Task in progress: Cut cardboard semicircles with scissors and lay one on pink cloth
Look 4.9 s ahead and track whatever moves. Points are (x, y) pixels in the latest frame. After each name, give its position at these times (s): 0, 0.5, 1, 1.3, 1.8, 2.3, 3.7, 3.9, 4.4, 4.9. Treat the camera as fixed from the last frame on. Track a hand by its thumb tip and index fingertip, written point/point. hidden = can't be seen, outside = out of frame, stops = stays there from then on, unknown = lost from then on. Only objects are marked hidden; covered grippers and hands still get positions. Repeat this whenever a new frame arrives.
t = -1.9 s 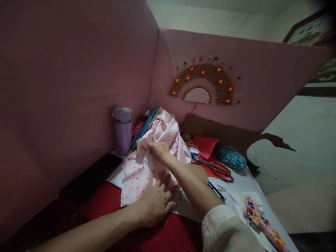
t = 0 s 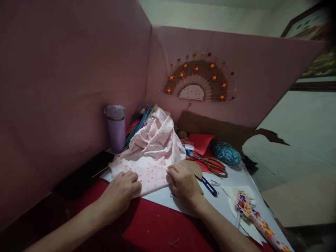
cardboard semicircle: (191, 178) (191, 178) (187, 173) (186, 173) (187, 174) (171, 171) (135, 184) (135, 184) (140, 179) (140, 179)
left hand: (134, 184)/(136, 192) (137, 214)/(144, 192) (154, 214)/(157, 186) (161, 230)/(166, 192) (159, 231)/(169, 197) (162, 240)/(168, 207) (152, 227)/(160, 210) (155, 228)/(160, 213) (136, 168)/(139, 171) (140, 169)/(137, 171)
right hand: (170, 176)/(167, 177) (153, 204)/(153, 181) (186, 185)/(182, 174) (186, 189)/(181, 169) (191, 182)/(186, 177) (185, 164)/(179, 160) (153, 175)/(154, 175) (153, 175)/(154, 175) (169, 160)/(165, 161) (164, 167)/(165, 167)

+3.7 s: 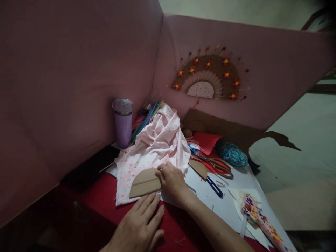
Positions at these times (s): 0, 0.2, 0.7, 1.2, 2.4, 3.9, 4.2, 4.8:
cardboard semicircle: (146, 183) (147, 183) (153, 178) stops
left hand: (158, 223)/(165, 207) (161, 225)/(166, 211) (142, 164)/(144, 167) (146, 165)/(142, 167) (140, 162)/(140, 166) (140, 161)/(143, 163) (165, 221)/(170, 189) (162, 238)/(162, 203)
right hand: (158, 172)/(159, 172) (158, 172)/(159, 172) (175, 158)/(171, 159) (169, 165)/(170, 164) (169, 162)/(174, 166) (173, 156)/(169, 147) (175, 168)/(168, 158) (174, 180)/(168, 172)

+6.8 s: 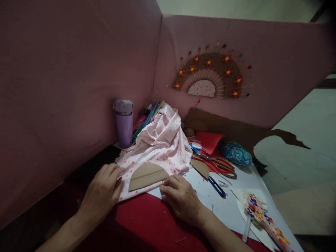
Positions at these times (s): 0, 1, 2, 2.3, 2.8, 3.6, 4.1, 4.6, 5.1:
left hand: (122, 179)/(128, 174) (138, 171)/(142, 166) (145, 183)/(144, 174) (145, 184)/(145, 175) (146, 186)/(145, 177) (145, 184)/(145, 176) (146, 184)/(146, 176) (146, 184)/(148, 178) (146, 184)/(147, 180)
right hand: (164, 193)/(161, 193) (163, 196)/(160, 192) (162, 196)/(159, 192) (163, 195)/(160, 192) (165, 192)/(163, 194) (165, 192)/(163, 195) (165, 186)/(161, 187) (153, 161)/(150, 163) (154, 162)/(150, 165)

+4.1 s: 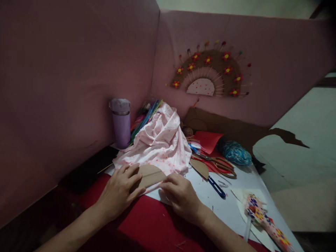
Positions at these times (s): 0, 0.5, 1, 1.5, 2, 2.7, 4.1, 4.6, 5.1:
left hand: (144, 186)/(145, 177) (144, 186)/(146, 179) (144, 186)/(145, 182) (145, 187)/(147, 178) (144, 187)/(146, 179) (143, 187)/(145, 178) (136, 186)/(147, 175) stops
right hand: (164, 188)/(159, 189) (151, 161)/(148, 163) (153, 163)/(149, 165) (153, 170)/(149, 170) (164, 171)/(161, 175) (171, 184)/(167, 184) (159, 180)/(159, 183) (160, 188)/(162, 191) (146, 207)/(147, 180)

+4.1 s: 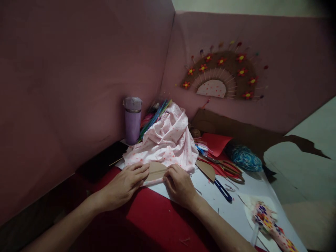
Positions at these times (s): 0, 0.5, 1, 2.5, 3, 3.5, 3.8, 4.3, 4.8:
left hand: (144, 181)/(154, 171) (145, 181)/(153, 170) (145, 183)/(153, 173) (152, 181)/(155, 182) (153, 180)/(156, 179) (153, 181)/(157, 178) (153, 181)/(156, 177) stops
right hand: (166, 177)/(165, 180) (167, 184)/(168, 188) (153, 201)/(154, 176) (177, 175)/(171, 180) (168, 160)/(164, 158) (159, 159)/(156, 161) stops

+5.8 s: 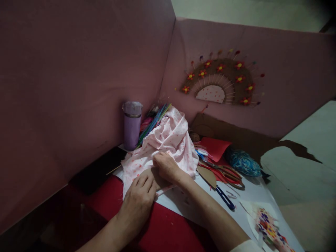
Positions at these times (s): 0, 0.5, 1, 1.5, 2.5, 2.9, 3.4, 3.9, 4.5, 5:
cardboard semicircle: (157, 179) (156, 179) (155, 179) (154, 175) (152, 182) (151, 183) (151, 183) (152, 183) stops
left hand: (154, 191)/(159, 182) (154, 190)/(158, 184) (154, 190)/(157, 183) (153, 190)/(159, 184) (141, 195)/(144, 184) (141, 198)/(144, 186) stops
right hand: (161, 165)/(155, 166) (161, 162)/(158, 159) (161, 168)/(154, 166) (157, 189)/(149, 184) (162, 186)/(154, 185) (163, 185)/(154, 185) (162, 185)/(154, 186) (161, 187)/(154, 188) (174, 182)/(170, 178) (173, 182)/(169, 179)

